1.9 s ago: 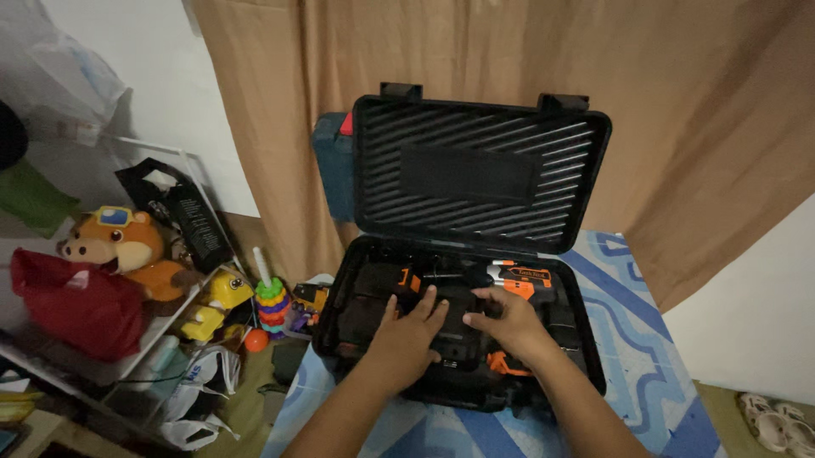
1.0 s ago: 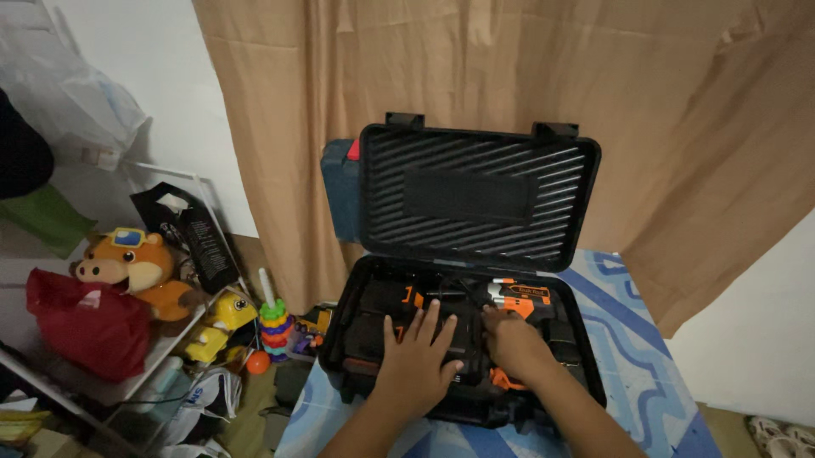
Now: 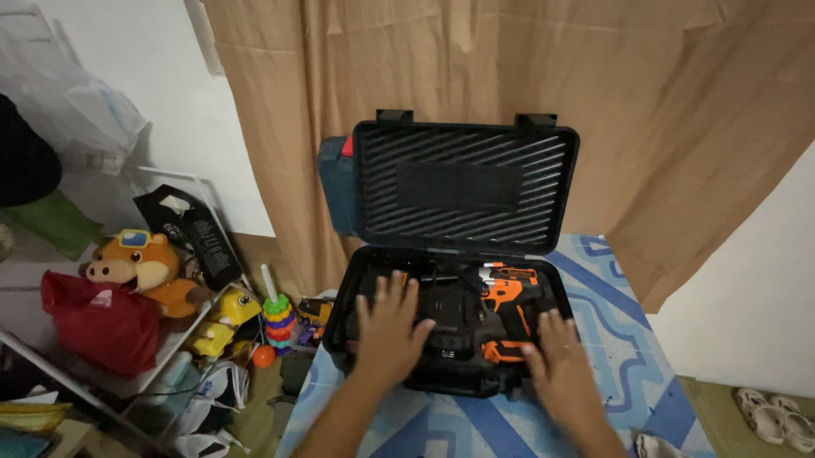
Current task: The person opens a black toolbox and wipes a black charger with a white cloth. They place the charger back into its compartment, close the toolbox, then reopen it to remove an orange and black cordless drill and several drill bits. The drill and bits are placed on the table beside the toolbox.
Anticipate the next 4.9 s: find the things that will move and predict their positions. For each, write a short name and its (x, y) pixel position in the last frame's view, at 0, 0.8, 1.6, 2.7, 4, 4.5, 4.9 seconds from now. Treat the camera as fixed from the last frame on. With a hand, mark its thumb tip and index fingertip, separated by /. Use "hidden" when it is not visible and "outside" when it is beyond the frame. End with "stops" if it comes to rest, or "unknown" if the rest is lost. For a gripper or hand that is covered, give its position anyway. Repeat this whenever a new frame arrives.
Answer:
black TaskTool toolbox: (453, 252) (453, 252) (460, 242) (455, 298) (452, 306) stops
left hand: (433, 322)/(412, 279) (416, 254)/(407, 226) (405, 134)/(404, 118) (367, 352)/(369, 317) (375, 386)/(384, 328) (372, 366)/(383, 325) (375, 374)/(383, 329)
right hand: (526, 349)/(546, 314) (535, 272)/(549, 242) (555, 131)/(546, 118) (576, 362)/(561, 339) (528, 408)/(533, 341) (527, 398)/(530, 344) (524, 406)/(531, 343)

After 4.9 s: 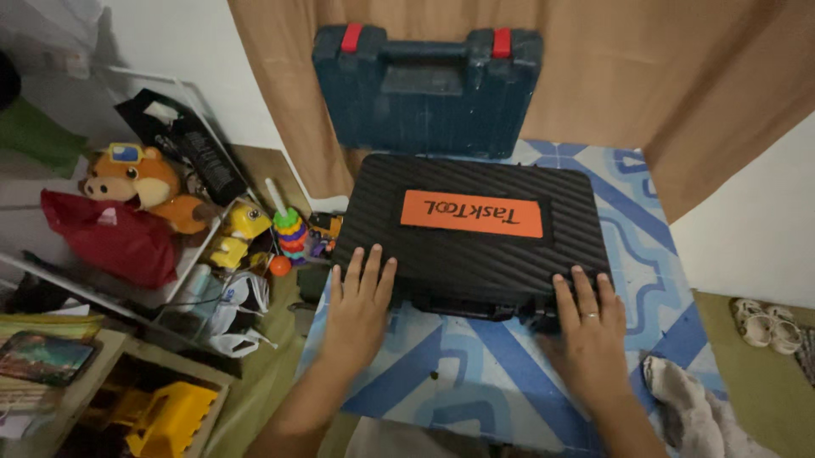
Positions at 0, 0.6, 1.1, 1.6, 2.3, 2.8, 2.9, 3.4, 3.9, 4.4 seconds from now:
black TaskTool toolbox: (471, 234) (474, 236) (472, 234) (472, 234) (471, 238) (471, 238) (472, 239) (473, 236) (477, 230) (492, 216)
left hand: (382, 305)/(390, 259) (475, 323)/(474, 274) (442, 317)/(417, 267) (389, 301)/(332, 285) (375, 301)/(380, 295) (375, 314)/(376, 307) (375, 319)/(373, 310) (370, 327)/(371, 319) (364, 305)/(363, 291) (371, 198)/(370, 189)
right hand: (542, 339)/(559, 277) (481, 330)/(502, 278) (505, 332)/(535, 281) (588, 330)/(622, 311) (564, 326)/(544, 320) (557, 340)/(546, 338) (556, 344)/(549, 343) (561, 355)/(561, 354) (578, 329)/(573, 319) (624, 214)/(618, 210)

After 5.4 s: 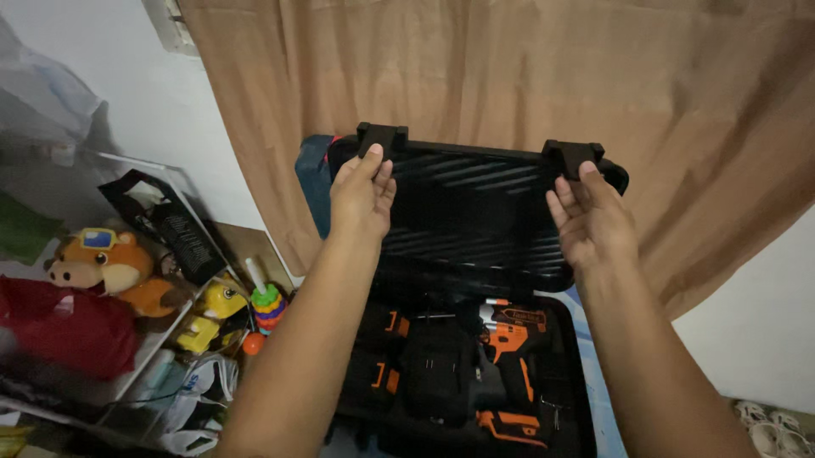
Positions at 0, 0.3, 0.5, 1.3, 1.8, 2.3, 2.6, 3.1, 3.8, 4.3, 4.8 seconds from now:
black TaskTool toolbox: (465, 286) (460, 282) (462, 285) (447, 283) stops
orange and black cordless drill: (511, 352) (511, 352) (511, 352) (511, 352) (511, 352) (511, 352) (511, 352) (503, 352) (514, 353) (519, 359) (522, 371)
left hand: (376, 147)/(375, 149) (376, 134)/(373, 141) (378, 134)/(373, 142) (410, 209)/(407, 202) (524, 442)/(520, 401) (515, 449)/(515, 419) (518, 456)/(519, 416) (512, 453)/(512, 416) (520, 451)/(513, 421) outside/(524, 410) (517, 415)/(527, 381)
right hand: (588, 167)/(583, 168) (580, 155)/(576, 160) (577, 151)/(572, 158) (621, 182)/(614, 189) (555, 411)/(556, 390) (529, 446)/(527, 428) (543, 399)/(546, 386) (524, 350)/(532, 318) (532, 452)/(527, 403) (537, 436)/(544, 395) (577, 381)/(568, 373)

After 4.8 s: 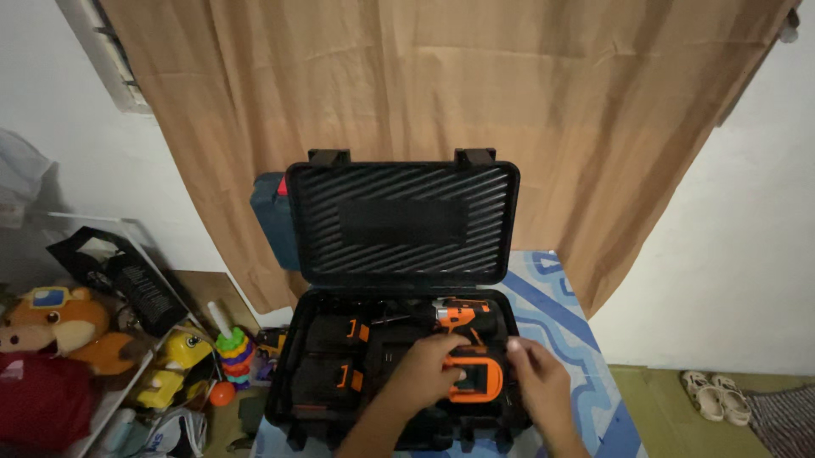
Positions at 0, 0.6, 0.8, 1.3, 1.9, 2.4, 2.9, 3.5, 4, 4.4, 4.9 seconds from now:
orange and black cordless drill: (463, 341) (463, 343) (465, 343) (481, 324) (570, 307) (598, 283) (574, 280) (569, 277) (570, 273) stops
left hand: (463, 377)/(469, 348) (461, 372)/(470, 340) (461, 377)/(469, 344) (475, 398)/(491, 368) (559, 411)/(577, 384) (592, 348)/(587, 317) (575, 307)/(568, 301) (571, 305)/(566, 288) (567, 303)/(560, 292) (571, 302)/(567, 286) (546, 315)/(538, 296)
right hand: (510, 344)/(506, 342) (484, 332)/(467, 340) (480, 339)/(469, 348) (497, 352)/(482, 337) (573, 318)/(559, 321) (598, 302)/(586, 295) (580, 292)/(570, 283) (576, 287)/(572, 274) (574, 278)/(573, 263) (574, 284)/(572, 269) (573, 314)/(574, 293)

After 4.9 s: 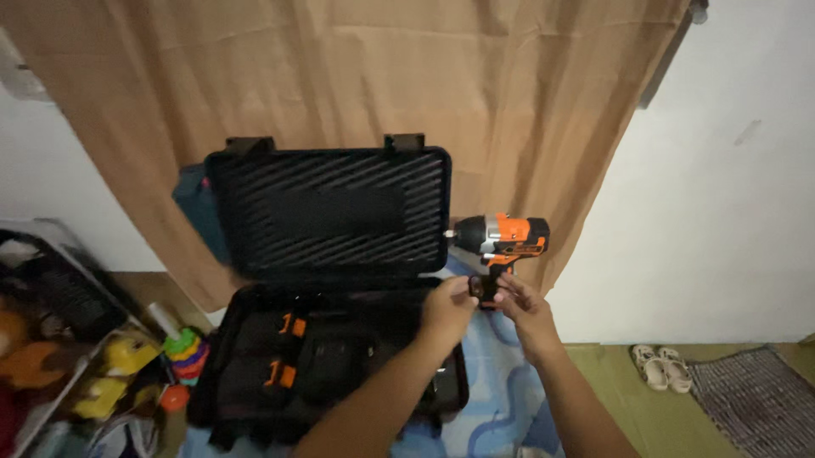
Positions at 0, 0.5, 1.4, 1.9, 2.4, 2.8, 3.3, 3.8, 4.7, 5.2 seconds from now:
small black drill bit case: hidden (446, 340) (469, 309) (527, 321) (515, 327) stops
left hand: (475, 300)/(468, 281) (439, 357)/(425, 330) (465, 342)/(460, 320) (541, 345)/(537, 326) (534, 343)/(529, 328) (532, 340)/(521, 322) (522, 339)/(512, 315) (446, 355)/(436, 326) (341, 404)/(289, 345) (331, 406)/(286, 346)
right hand: (499, 297)/(503, 276) (440, 356)/(441, 332) (469, 345)/(474, 318) (538, 343)/(541, 320) (533, 338)/(534, 322) (537, 339)/(540, 320) (528, 331)/(533, 310) (449, 352)/(453, 324) (355, 357)/(352, 335) (356, 336)/(351, 329)

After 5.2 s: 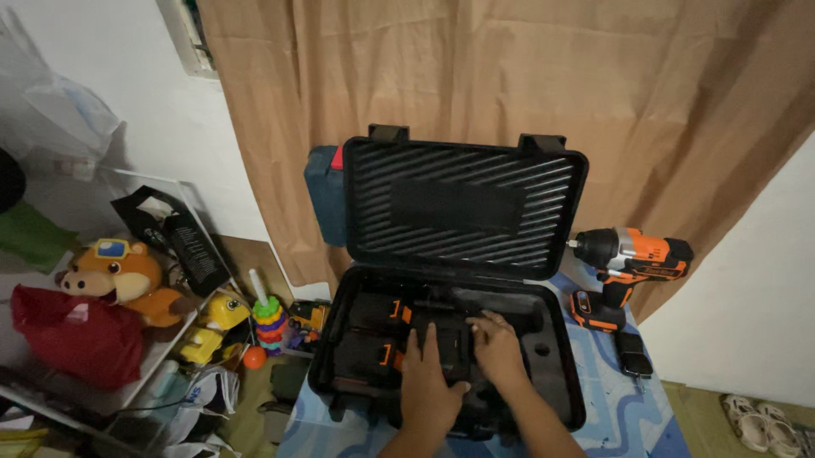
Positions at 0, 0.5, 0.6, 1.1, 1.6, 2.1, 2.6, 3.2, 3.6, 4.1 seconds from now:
black battery charger with cord: (450, 346) (456, 339) (463, 333) (591, 346) (650, 395) (624, 393) (623, 387) (617, 379) (629, 389) (622, 417)
left hand: (469, 387)/(426, 323) (478, 369)/(433, 311) (489, 364)/(443, 303) (614, 378)/(581, 315) (674, 447)/(651, 376) (655, 442)/(633, 385) (655, 450)/(640, 400) (652, 455)/(633, 404) (652, 455)/(638, 406) (495, 399)/(485, 360)
right hand: (476, 325)/(470, 318) (472, 318)/(481, 307) (482, 313)/(492, 300) (626, 326)/(628, 313) (679, 375)/(678, 363) (638, 372)/(643, 361) (643, 363)/(646, 355) (635, 366)/(644, 357) (640, 365)/(648, 352) (523, 354)/(531, 333)

